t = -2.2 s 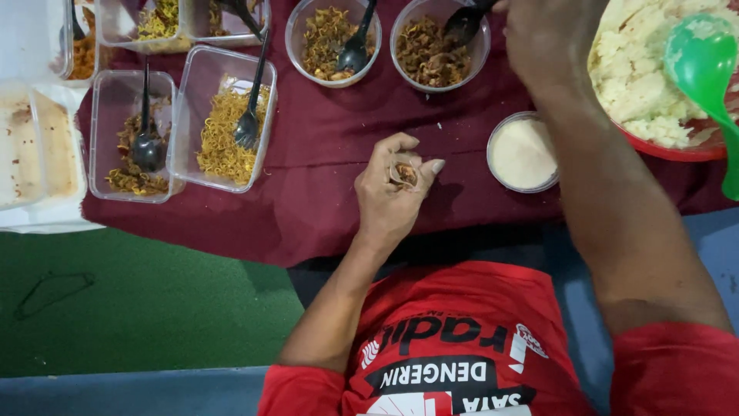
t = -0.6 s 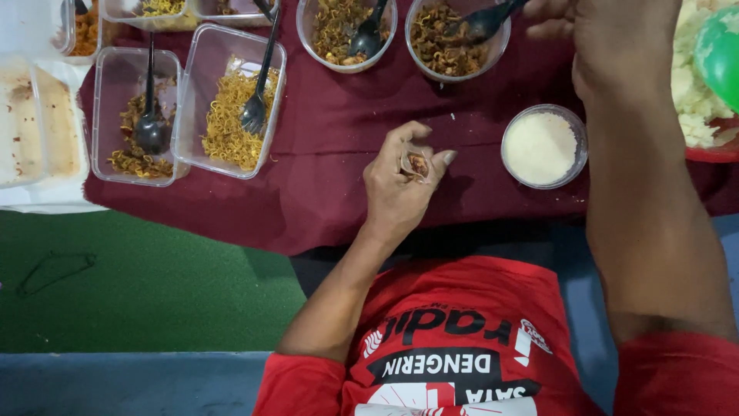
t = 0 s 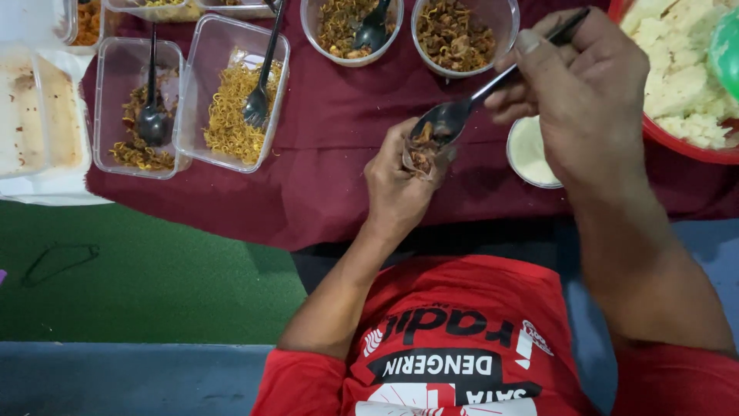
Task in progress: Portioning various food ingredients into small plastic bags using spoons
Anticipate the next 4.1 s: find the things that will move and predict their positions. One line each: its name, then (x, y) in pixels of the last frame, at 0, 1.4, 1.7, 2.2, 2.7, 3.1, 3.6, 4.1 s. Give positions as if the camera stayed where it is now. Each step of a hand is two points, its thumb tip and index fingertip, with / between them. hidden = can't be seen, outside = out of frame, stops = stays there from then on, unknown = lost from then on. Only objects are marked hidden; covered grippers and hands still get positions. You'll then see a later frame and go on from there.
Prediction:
black plastic spork: (485, 89) (447, 161) (447, 170) (452, 173) (459, 150) (464, 151) (488, 140) outside
left hand: (448, 152)/(424, 123) (437, 165)/(427, 131) (441, 162)/(427, 132) (444, 163)/(429, 132) (452, 159)/(426, 146) (446, 160)/(425, 148) (450, 157)/(425, 136) (453, 155)/(426, 135)
right hand: (522, 30)/(527, 39) (453, 173)/(457, 168) (454, 179)/(453, 164) (463, 185)/(465, 170) (486, 140)/(496, 130) (494, 144)/(503, 131) (522, 130)/(534, 120) outside/(592, 14)

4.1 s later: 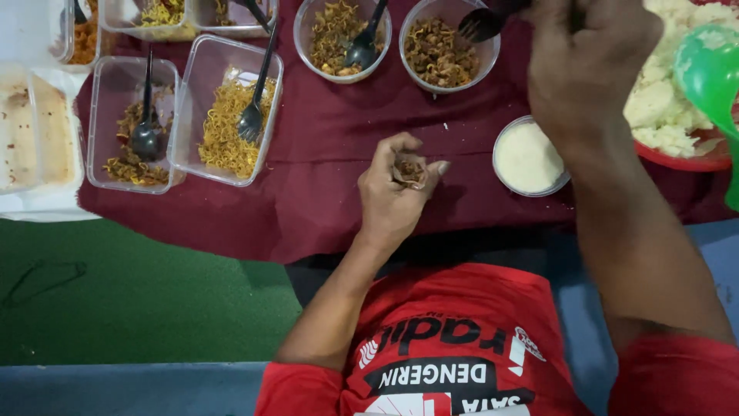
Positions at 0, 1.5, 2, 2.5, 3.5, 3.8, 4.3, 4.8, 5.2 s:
black plastic spork: (503, 13) hidden hidden hidden (483, 32) (469, 48) (490, 18) (475, 16) (457, 22)

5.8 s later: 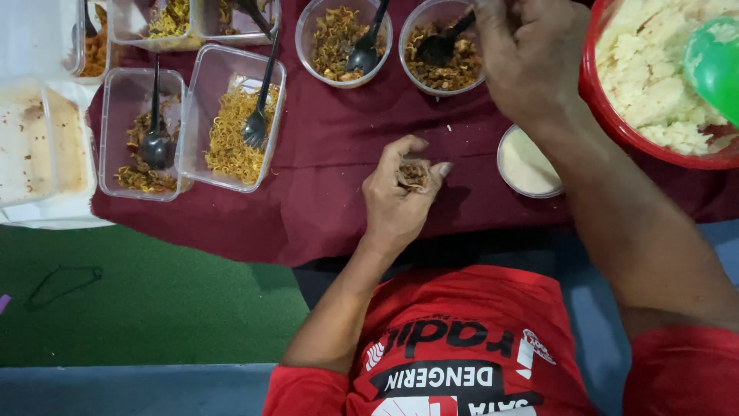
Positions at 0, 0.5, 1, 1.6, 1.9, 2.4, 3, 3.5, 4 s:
black plastic spork: (458, 28) (464, 28) (483, 16) (494, 79) (476, 120) (429, 171) (446, 174) (452, 178) (513, 82)
right hand: outside/(484, 36) outside/(482, 1) outside (527, 23)/(517, 50) (501, 75)/(501, 81) (446, 174)/(449, 160) (461, 168)/(466, 155) (467, 174)/(468, 163) (542, 53)/(555, 56)

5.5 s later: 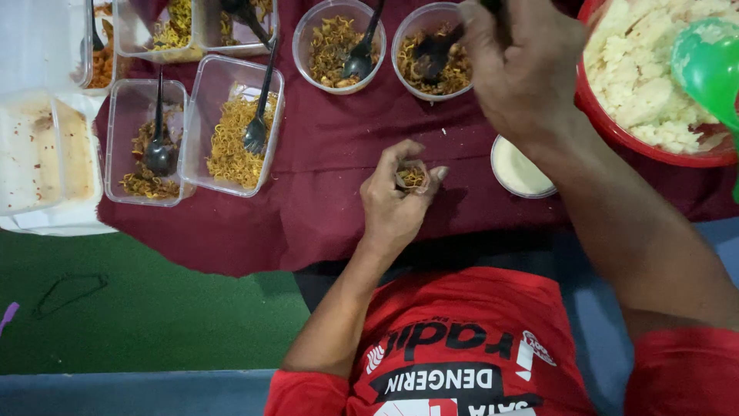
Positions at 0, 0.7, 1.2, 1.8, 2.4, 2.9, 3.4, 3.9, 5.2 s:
black plastic spork: (455, 35) (454, 30) (457, 36) (475, 31) (484, 65) (467, 119) (430, 174) (438, 177) (458, 130)
right hand: (469, 3)/(483, 20) outside/(482, 33) outside/(498, 35) outside (518, 13)/(513, 28) (496, 71)/(496, 75) (443, 166)/(446, 157) (454, 181)/(453, 160) (480, 85)/(482, 92)

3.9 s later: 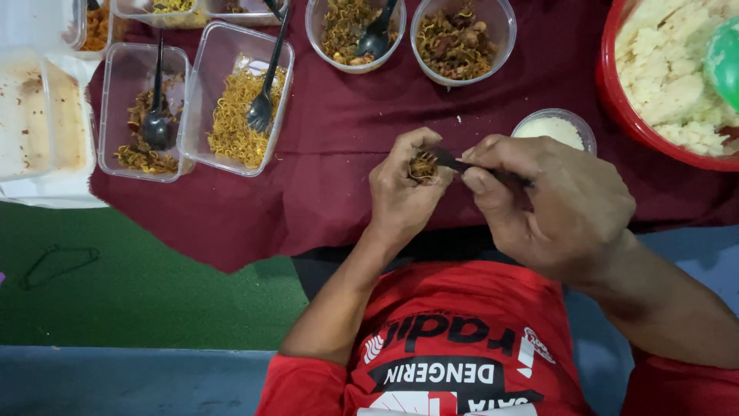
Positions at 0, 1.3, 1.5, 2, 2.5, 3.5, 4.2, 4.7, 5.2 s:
black plastic spork: (461, 166) (485, 116) (485, 126) (480, 146) (510, 13) (478, 20) stops
small clear plastic bag: (423, 168) (424, 170) (424, 172) (424, 171) (426, 169) (426, 167) (429, 165) (446, 166) (464, 162)
left hand: (448, 166)/(435, 139) (452, 164)/(436, 148) (457, 165)/(436, 149) (452, 165)/(438, 147) (461, 165)/(440, 151) (447, 167)/(433, 139) (447, 171)/(434, 137) (451, 170)/(445, 129) (478, 192)/(457, 121)
right hand: (477, 171)/(475, 148) (511, 69)/(512, 77) (509, 92)/(513, 87) (503, 123)/(513, 114) outside (442, 184)/(446, 176) (443, 180)/(441, 170) (464, 177)/(469, 176) (483, 172)/(489, 174)

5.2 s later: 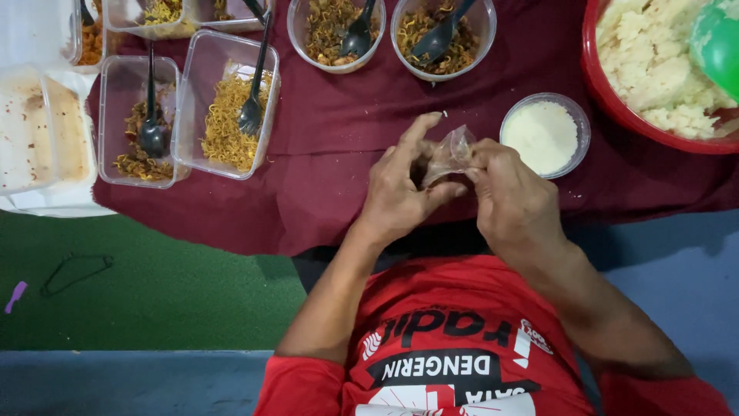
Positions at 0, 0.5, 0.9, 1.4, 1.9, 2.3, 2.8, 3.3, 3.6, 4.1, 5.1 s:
small clear plastic bag: (448, 157) (442, 153) (445, 161) (443, 158) (448, 157) (452, 162) (457, 161) (457, 163) (474, 153) (471, 161) (456, 168)
left hand: (465, 186)/(439, 116) (465, 190)/(439, 123) (435, 158)/(439, 145) (426, 152)/(428, 148) (424, 151)/(427, 149) (431, 155)/(435, 153) (454, 192)/(447, 171) (446, 183)/(440, 165) (435, 175)/(434, 176) (442, 183)/(447, 178) (437, 173)/(440, 164)
right hand: (466, 166)/(472, 167) (454, 156)/(457, 158) (456, 158)/(464, 166) (458, 155)/(467, 169) (452, 172)/(456, 142) (471, 162)/(464, 152) (486, 149)/(478, 149) (484, 142)/(473, 143) (504, 131)/(493, 132) (509, 131)/(498, 133) (473, 162)/(473, 155)

